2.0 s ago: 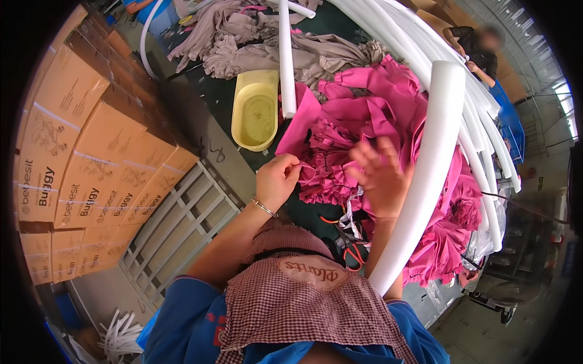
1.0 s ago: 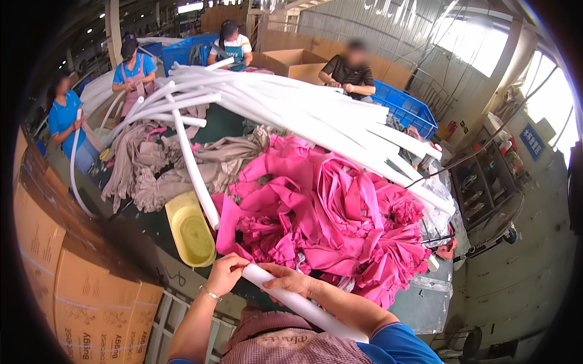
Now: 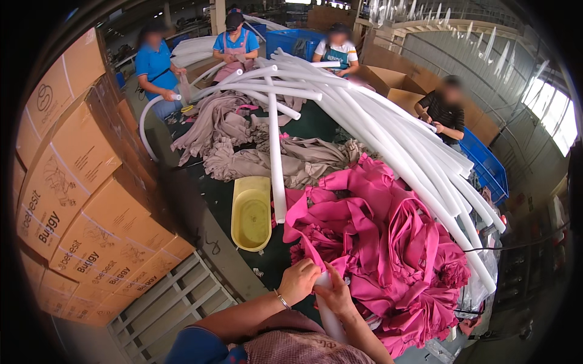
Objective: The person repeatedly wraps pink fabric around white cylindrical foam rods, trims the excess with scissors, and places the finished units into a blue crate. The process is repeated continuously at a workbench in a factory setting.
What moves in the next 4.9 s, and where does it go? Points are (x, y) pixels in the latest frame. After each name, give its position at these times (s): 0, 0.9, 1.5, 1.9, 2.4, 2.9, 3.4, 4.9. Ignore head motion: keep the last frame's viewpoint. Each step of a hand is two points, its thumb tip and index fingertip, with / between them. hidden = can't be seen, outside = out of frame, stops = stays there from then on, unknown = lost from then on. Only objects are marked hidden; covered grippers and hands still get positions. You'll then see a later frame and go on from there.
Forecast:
long white foam rod: (332, 323) (335, 328) (341, 327) (328, 325) (331, 339) (329, 355) outside (319, 333)
pink fabric sleeve: (308, 246) (328, 265) (341, 254) (292, 221) (307, 232) (318, 251) (334, 250) (277, 219)
left hand: (321, 274)/(317, 271) (299, 196)/(373, 200) (338, 242)/(339, 251) (315, 247)/(314, 245) (330, 264)/(330, 268) (333, 291)/(334, 292) (337, 218)/(349, 216) (296, 222)/(296, 228)
right hand: (316, 288)/(325, 263) (322, 287)/(334, 272) (333, 283)/(343, 269) (306, 295)/(313, 278) (311, 303)/(323, 295) (314, 312)/(324, 307) (335, 324)/(338, 320) (288, 279)/(299, 273)

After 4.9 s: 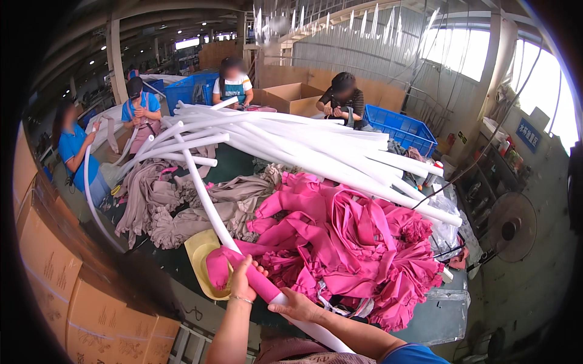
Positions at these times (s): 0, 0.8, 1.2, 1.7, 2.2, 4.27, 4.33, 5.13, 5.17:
long white foam rod: (323, 337) (340, 320) (338, 322) (337, 328) (340, 325) stops
pink fabric sleeve: (232, 261) (279, 220) (267, 251) (260, 251) (267, 258) (314, 284) (316, 289) (290, 289) (290, 290)
left hand: (248, 257)/(252, 261) (308, 258)/(308, 256) (286, 258)/(287, 255) (274, 251)/(274, 248) (283, 260)/(291, 260) (325, 284)/(319, 277) (326, 286)/(321, 279) (284, 270)/(286, 269) (281, 270)/(284, 269)
right hand: (268, 306)/(276, 297) (301, 276)/(306, 263) (289, 288)/(299, 281) (288, 295)/(301, 285) (287, 291)/(298, 280) (315, 296)/(305, 275) (317, 298)/(305, 279) (295, 306)/(293, 304) (297, 309)/(295, 307)

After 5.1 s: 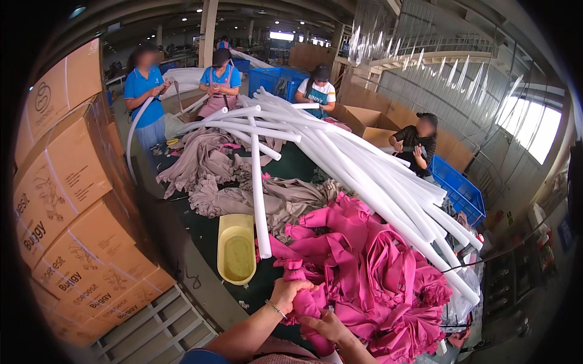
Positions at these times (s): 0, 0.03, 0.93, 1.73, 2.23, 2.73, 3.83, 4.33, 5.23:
long white foam rod: (332, 359) (331, 357) (340, 362) (341, 358) (348, 360) outside outside outside outside
pink fabric sleeve: (305, 302) (304, 303) (303, 284) (331, 307) (340, 310) (354, 317) outside outside (362, 302)
left hand: (308, 282)/(311, 282) (306, 281)/(308, 281) (306, 257)/(310, 260) (346, 319)/(349, 292) (320, 295)/(320, 292) (326, 294)/(328, 290) outside outside (363, 289)/(367, 284)
right hand: (301, 318)/(300, 316) (302, 322)/(300, 319) (308, 331)/(315, 310) (329, 325)/(328, 297) (334, 311)/(339, 297) (350, 319)/(357, 303) (361, 362)/(376, 357) outside (338, 345)/(348, 333)

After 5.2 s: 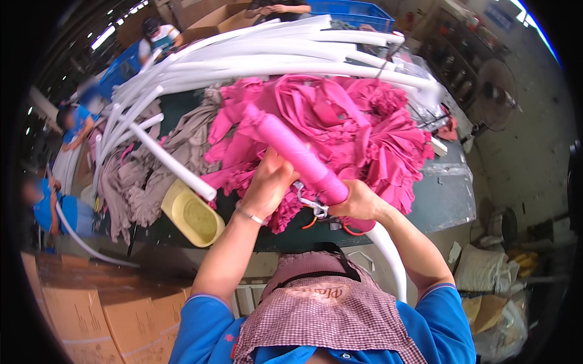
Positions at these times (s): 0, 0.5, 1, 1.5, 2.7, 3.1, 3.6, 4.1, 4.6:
long white foam rod: (390, 255) (345, 250) (334, 247) (324, 237) (359, 259) (390, 247) (398, 234) (395, 202) (407, 204)
pink fabric sleeve: (305, 159) (235, 165) (215, 153) (217, 135) (222, 216) (205, 278) (202, 285) (276, 269) (291, 265)
red-handled scissors: (346, 226) (346, 226) (346, 226) (346, 226) (346, 226) (346, 226) (350, 229) (378, 254) (359, 264)
left hand: (282, 149)/(290, 140) (200, 110)/(201, 116) (166, 100)/(166, 109) (207, 99)/(206, 103) (295, 254)/(304, 221) (292, 279)/(290, 271) (296, 277)/(293, 268) (326, 231)/(325, 237) (340, 234)/(341, 239)
right hand: (329, 215)/(330, 196) (297, 220)/(287, 212) (277, 224)/(276, 214) (254, 198)/(256, 192) (315, 261)/(309, 248) (423, 233)/(417, 219) (352, 230)/(350, 221) (368, 268)/(375, 253) (346, 269)/(354, 266)

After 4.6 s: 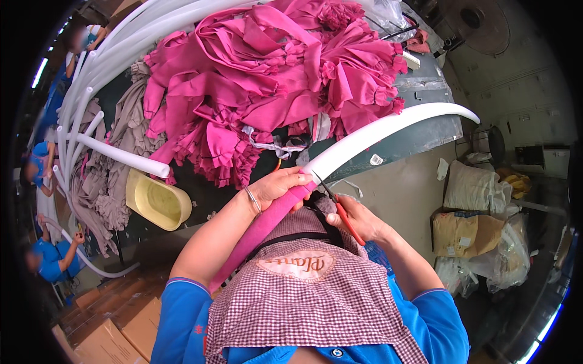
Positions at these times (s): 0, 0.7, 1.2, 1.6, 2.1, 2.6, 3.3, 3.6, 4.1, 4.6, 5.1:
long white foam rod: (383, 127) (372, 124) (349, 124) (363, 159) (333, 89) (351, 88) (327, 62) (272, 81) (165, 115) (238, 113) (373, 57)
pink fabric sleeve: (262, 226) (199, 236) (178, 254) (199, 257) (241, 201) (273, 173) (214, 237) (227, 272) (302, 330) hidden hidden
red-handled scissors: (339, 207) (327, 197) (312, 176) (299, 158) stops
left hand: (308, 177)/(311, 182) (301, 179)/(299, 174) (261, 186)/(257, 178) (190, 199)/(212, 183) (233, 131)/(211, 116) (280, 187)/(266, 171) (232, 206)/(209, 197) (235, 232)/(213, 228) (292, 302)/(280, 303) (280, 296)/(274, 296) (232, 120)/(227, 118)
right hand: (325, 218)/(335, 209) (325, 204)/(336, 191) (295, 191)/(279, 173) (282, 137)/(278, 162) (229, 150)/(222, 150) (265, 63)/(271, 67) (218, 166)/(211, 159) (221, 205)/(217, 202) (205, 223)/(206, 225) (198, 97)/(181, 165) (383, 61)/(350, 55)

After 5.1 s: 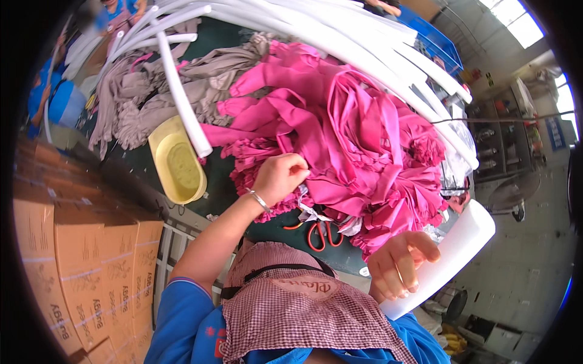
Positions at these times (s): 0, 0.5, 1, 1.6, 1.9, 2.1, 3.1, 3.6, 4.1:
long white foam rod: (445, 258) (430, 248) (429, 241) (387, 225) (398, 217) (401, 221) (408, 212) stops
pink fabric sleeve: (308, 150) (328, 158) (295, 168) (265, 89) (232, 81) (250, 127) (264, 147) (262, 145) (261, 156)
left hand: (304, 173)/(301, 168) (321, 186)/(330, 184) (276, 194)/(281, 179) (211, 32)/(230, 26) (170, 74)/(188, 65) (220, 145)/(230, 138) (254, 195)/(254, 191) (250, 197)/(246, 192) (251, 194)/(245, 186)
right hand: (445, 256)/(440, 256) (348, 183)/(352, 178) (303, 204)/(307, 194) (301, 179)/(309, 154) (306, 171)/(312, 155) (294, 167)/(300, 153) (272, 196)/(273, 192) (275, 195)/(278, 194) (271, 201)/(275, 200)

